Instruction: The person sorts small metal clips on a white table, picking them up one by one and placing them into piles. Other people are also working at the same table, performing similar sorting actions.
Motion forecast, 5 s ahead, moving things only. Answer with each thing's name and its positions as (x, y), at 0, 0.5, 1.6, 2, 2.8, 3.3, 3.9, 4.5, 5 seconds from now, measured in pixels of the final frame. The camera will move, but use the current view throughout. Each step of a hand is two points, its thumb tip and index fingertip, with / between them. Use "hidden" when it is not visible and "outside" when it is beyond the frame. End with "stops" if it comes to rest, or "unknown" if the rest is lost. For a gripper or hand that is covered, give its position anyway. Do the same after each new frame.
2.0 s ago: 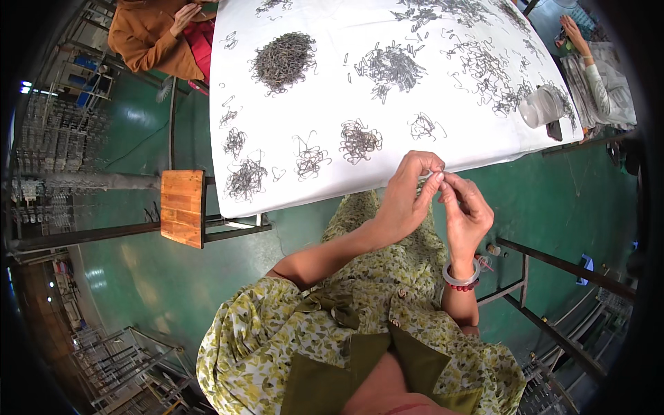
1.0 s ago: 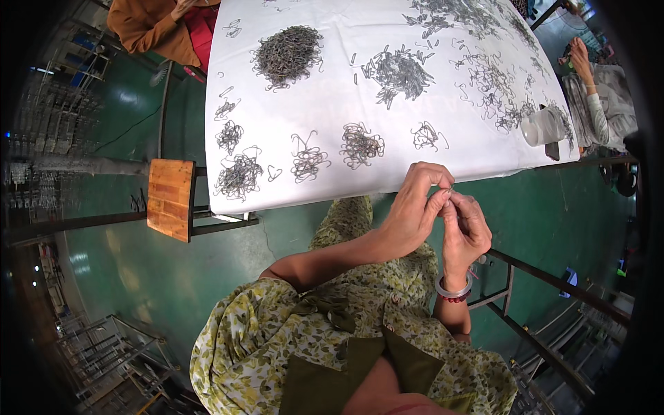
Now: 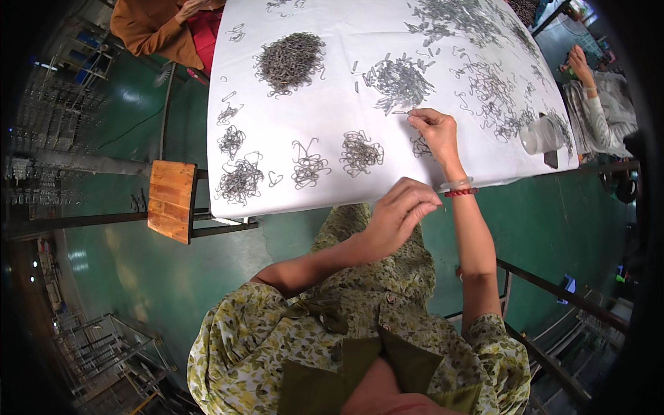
chain of metal hooks and clips: (442, 205) (447, 189) (435, 203) (430, 206) (438, 191) (440, 192) (432, 200) (450, 190) (445, 207)
left hand: (430, 206)/(432, 200) (436, 190)/(437, 183) (344, 127)/(341, 117) (280, 100)/(277, 98) (431, 195)/(434, 188) (433, 196)/(433, 188) (422, 203)/(426, 197) (438, 196)/(440, 187) (408, 178)/(410, 155)
right hand: (411, 121)/(411, 118) (450, 191)/(453, 182) (454, 193)/(455, 188) (448, 199)/(450, 194) (441, 196)/(443, 183) (444, 200)/(447, 187) (402, 117)/(398, 111) (453, 197)/(457, 189) (461, 206)/(467, 199)

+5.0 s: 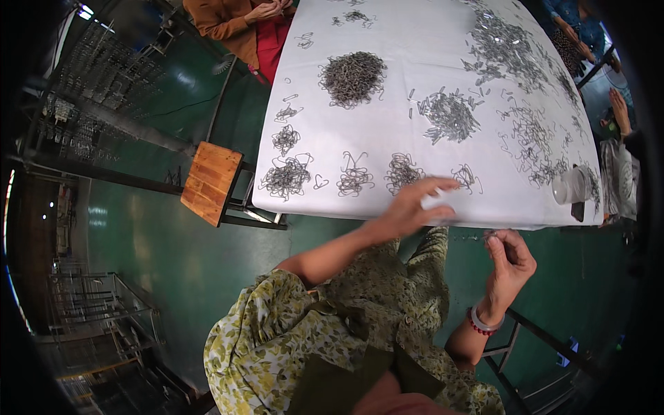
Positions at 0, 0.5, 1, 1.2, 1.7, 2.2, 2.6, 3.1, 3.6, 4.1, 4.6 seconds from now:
chain of metal hooks and clips: (475, 238) (469, 238) (472, 244) (475, 250) (470, 256) (465, 255) (471, 240) (481, 230) (463, 224) (465, 231) (472, 237)
left hand: (446, 205)/(452, 184) (332, 105)/(330, 103) (317, 102)/(322, 95) (314, 96)/(318, 88) (377, 85)/(377, 83) (390, 124)/(387, 119) (466, 234)/(469, 230) (473, 233)/(474, 226) (472, 230)/(474, 225) (468, 237)/(470, 228) (467, 242)/(470, 233)
right hand: (489, 239)/(495, 233) (487, 242)/(495, 233) (476, 242)/(482, 231) (478, 247)/(484, 236) (480, 255)/(489, 245) (475, 254)/(481, 243) (471, 247)/(477, 236) (480, 238)/(488, 229) (497, 181)/(496, 172) (467, 136)/(467, 131) (469, 152)/(467, 150)

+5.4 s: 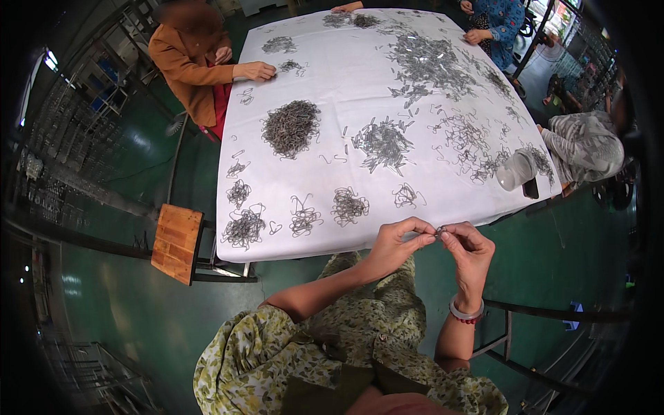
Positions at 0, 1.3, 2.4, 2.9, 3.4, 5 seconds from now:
chain of metal hooks and clips: (439, 232) (424, 241) (430, 228) (423, 243) (413, 239) (420, 236)
left hand: (430, 240)/(430, 233) (361, 179)/(361, 177) (427, 231)/(426, 225) (424, 247)/(427, 239) (411, 240)/(413, 232) (334, 164)/(337, 161)
right hand: (441, 236)/(444, 230) (437, 237)/(440, 223) (435, 236)/(441, 221) (423, 162)/(420, 159) (430, 201)/(430, 195) (428, 232)/(429, 221)

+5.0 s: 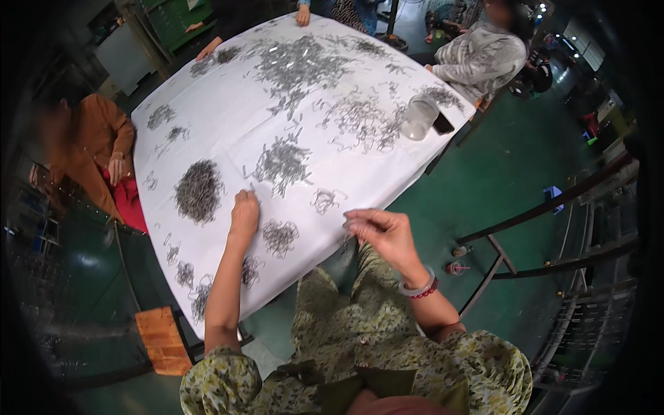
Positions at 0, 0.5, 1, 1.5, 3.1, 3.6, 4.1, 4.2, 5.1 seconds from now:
chain of metal hooks and clips: (347, 232) (358, 224) (437, 235) (581, 322) hidden hidden hidden hidden hidden
left hand: (249, 204)/(250, 199) (353, 220)/(354, 217) (422, 195)/(422, 193) (571, 230)/(579, 205) (375, 221)/(380, 215) (347, 247)/(348, 243) (203, 221)/(202, 220) (205, 223)/(203, 221) (299, 187)/(299, 185)
right hand: (352, 225)/(348, 214) (364, 223)/(362, 210) (441, 226)/(454, 200) (612, 296)/(624, 282) unknown

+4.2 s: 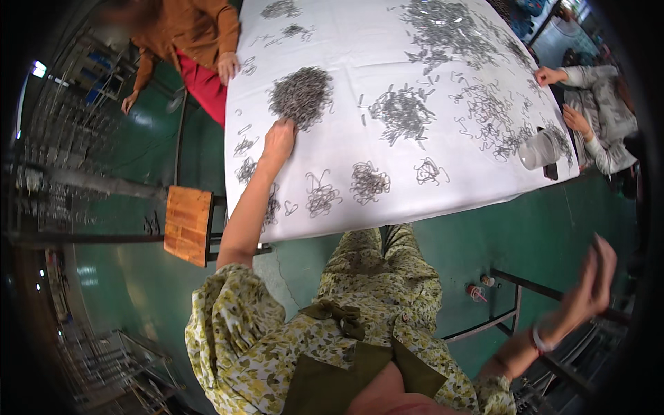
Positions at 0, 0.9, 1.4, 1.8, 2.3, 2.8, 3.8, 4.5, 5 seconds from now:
second chain of metal hooks and clips: hidden (421, 149) (417, 154) (399, 152) (393, 138) (413, 136) (412, 142) (402, 143) (398, 141)
left hand: (294, 130)/(292, 128) (419, 150)/(418, 147) (410, 149)/(410, 148) (395, 153)/(393, 153) (389, 143)/(386, 141) (410, 142)/(408, 141) (371, 114)/(370, 113) (398, 144)/(397, 138) (392, 144)/(391, 140)
right hand: (575, 246)/(579, 233) (422, 157)/(422, 151) (425, 159)/(424, 146) (426, 149)/(424, 147) (427, 153)/(423, 149) (417, 138)/(417, 132) (418, 138)/(418, 130) (407, 154)/(408, 140) (431, 145)/(429, 140)

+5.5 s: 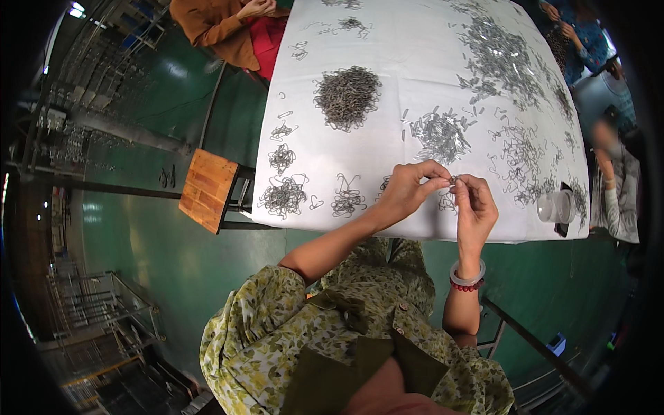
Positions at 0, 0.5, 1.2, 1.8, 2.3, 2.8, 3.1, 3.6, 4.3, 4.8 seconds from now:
second chain of metal hooks and clips: (453, 182) (448, 179) (461, 188) (489, 211) (495, 207) (498, 199) (506, 213) (486, 203) (472, 182) (452, 190)
left hand: (445, 184)/(446, 178) (439, 183)/(439, 176) (349, 129)/(343, 127) (334, 136)/(333, 135) (265, 161)/(264, 162) (267, 155)/(265, 156) (311, 174)/(311, 172) (341, 142)/(336, 141) (454, 182)/(457, 174) (449, 188)/(450, 180)
right hand: (459, 184)/(459, 180) (454, 179)/(456, 176) (471, 184)/(480, 170) (512, 201)/(520, 189) (523, 205)/(529, 193) (526, 200)/(532, 188) (530, 207)/(537, 194) (508, 195)/(513, 182) (477, 188)/(480, 175) (458, 194)/(464, 183)

